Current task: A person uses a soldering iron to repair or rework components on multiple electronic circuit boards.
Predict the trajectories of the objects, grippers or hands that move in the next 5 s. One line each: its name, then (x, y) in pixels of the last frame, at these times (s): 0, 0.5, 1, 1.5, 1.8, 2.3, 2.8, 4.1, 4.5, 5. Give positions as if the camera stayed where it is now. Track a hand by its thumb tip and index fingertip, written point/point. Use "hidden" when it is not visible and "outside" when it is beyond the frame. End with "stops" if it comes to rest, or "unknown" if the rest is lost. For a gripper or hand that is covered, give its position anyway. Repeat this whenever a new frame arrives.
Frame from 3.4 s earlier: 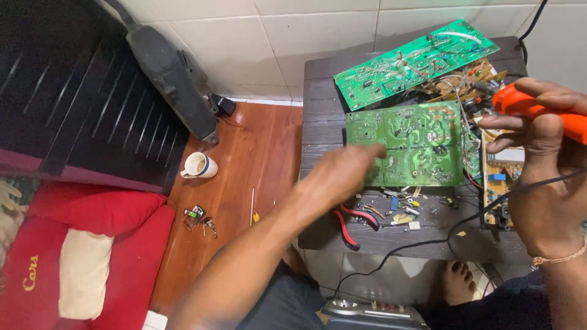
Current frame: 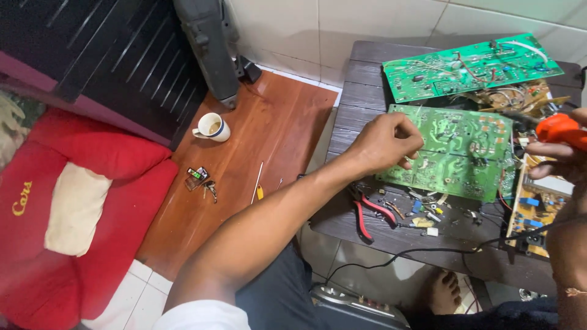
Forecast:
orange soldering iron: (561, 131) (554, 139) (556, 146) (561, 148) (568, 148) (531, 150) (523, 156) (541, 157) (569, 149) (570, 150)
small electronic component: hidden hidden hidden hidden (469, 137) (479, 155) (474, 163) (488, 164) (429, 131) (416, 139)
left hand: (417, 147)/(414, 147) (425, 141)/(429, 138) (427, 135)/(430, 133) (429, 134)/(435, 133) (459, 141)/(464, 139) (465, 155)/(472, 153) (464, 160)/(472, 159) (477, 161)/(483, 161) (426, 134)/(427, 133) (410, 140)/(411, 138)
right hand: outside/(568, 119) outside/(568, 124) outside/(586, 131) outside/(579, 132) (525, 154)/(548, 143) (487, 174)/(498, 153) (487, 178)/(489, 162) (505, 172)/(511, 165) (544, 161)/(562, 147) (558, 155)/(583, 138)

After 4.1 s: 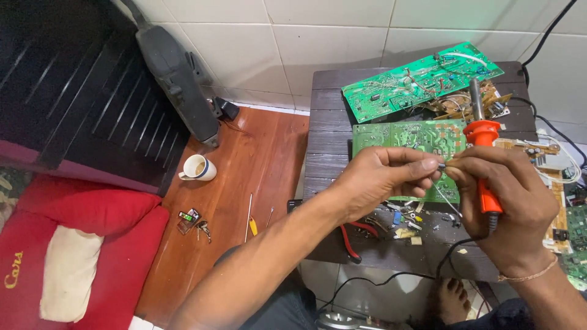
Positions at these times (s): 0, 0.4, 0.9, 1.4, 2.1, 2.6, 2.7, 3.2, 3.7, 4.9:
orange soldering iron: (484, 153) (505, 143) (507, 143) (525, 143) (557, 159) (562, 158) (560, 156) (549, 160) (527, 154) (502, 172)
small electronic component: (441, 166) (389, 141) (382, 149) (425, 147) (436, 145) (428, 140) (428, 138) hidden hidden (406, 139)
left hand: (428, 166)/(437, 164) (387, 144)/(388, 143) (377, 151)/(378, 149) (419, 149)/(419, 148) (430, 145)/(431, 144) (423, 138)/(422, 138) (422, 136)/(420, 137) (396, 116)/(395, 117) (392, 129)/(392, 128) (398, 139)/(401, 136)
right hand: (458, 171)/(460, 164) (489, 156)/(497, 143) (499, 150)/(515, 132) (514, 148)/(533, 131) (547, 162)/(563, 141) (553, 164)/(568, 145) (551, 164)/(568, 146) (554, 168)/(563, 152) (534, 165)/(538, 149) (494, 182)/(509, 171)

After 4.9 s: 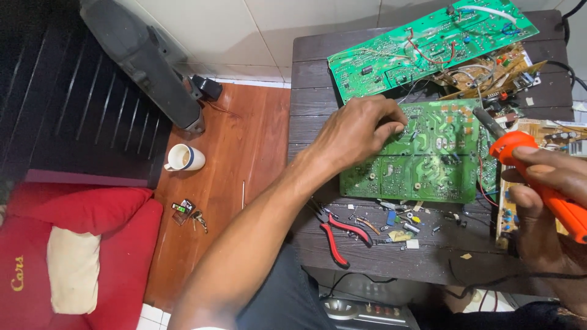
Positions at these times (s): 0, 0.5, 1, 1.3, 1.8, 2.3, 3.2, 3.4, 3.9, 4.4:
orange soldering iron: (530, 171) (526, 172) (527, 171) (525, 170) stops
right hand: (518, 184)/(540, 170) (511, 185)/(532, 172) (514, 185)/(531, 172) (509, 186)/(532, 170) (505, 186)/(533, 165) (502, 185)/(531, 164) (501, 187)/(527, 167) (503, 186)/(527, 169) (502, 188)/(530, 168) (507, 188)/(531, 168)

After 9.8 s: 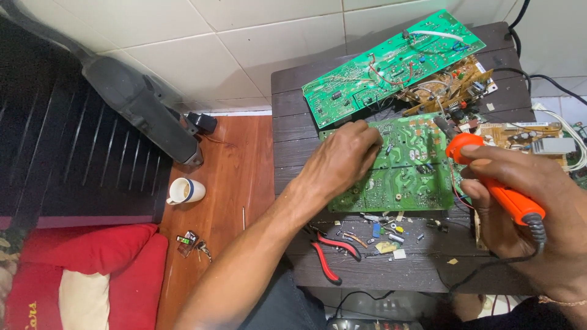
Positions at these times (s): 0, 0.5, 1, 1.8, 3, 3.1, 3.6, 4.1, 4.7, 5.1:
orange soldering iron: (483, 166) (480, 166) (480, 166) (485, 166) (508, 141) (507, 141) (505, 140) stops
left hand: (375, 148)/(373, 146) (378, 148)/(375, 149) (378, 152)/(383, 145) (375, 141)/(377, 139) (363, 140)/(362, 136) (363, 140)/(362, 137) (361, 142)/(365, 136) (356, 141)/(354, 141) stops
right hand: (468, 185)/(484, 166) (466, 185)/(479, 167) (466, 185)/(483, 163) (470, 184)/(492, 163) (535, 135)/(537, 121) (533, 136)/(536, 122) (531, 135)/(534, 121) (531, 135)/(527, 122) stops

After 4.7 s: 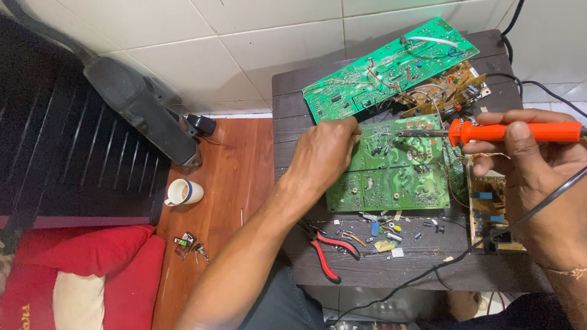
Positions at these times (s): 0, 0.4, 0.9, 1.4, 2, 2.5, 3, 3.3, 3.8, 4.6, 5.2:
orange soldering iron: (490, 133) (489, 133) (488, 133) (487, 133) (485, 135) (483, 135) (480, 135) (478, 135) (476, 135) stops
left hand: (351, 138)/(349, 137) (352, 138)/(350, 137) (353, 139)/(351, 139) (354, 140)/(353, 141) (354, 141)/(354, 141) (357, 142)/(356, 141) (359, 143)/(358, 142) stops
right hand: (518, 126)/(514, 114) (517, 126)/(513, 115) (515, 127)/(511, 114) (513, 128)/(510, 115) (511, 128)/(505, 117) (507, 127)/(500, 117) (506, 128)/(497, 117) (501, 128)/(498, 119) (501, 128)/(492, 119) (497, 130)/(492, 121) (496, 131)/(489, 123)

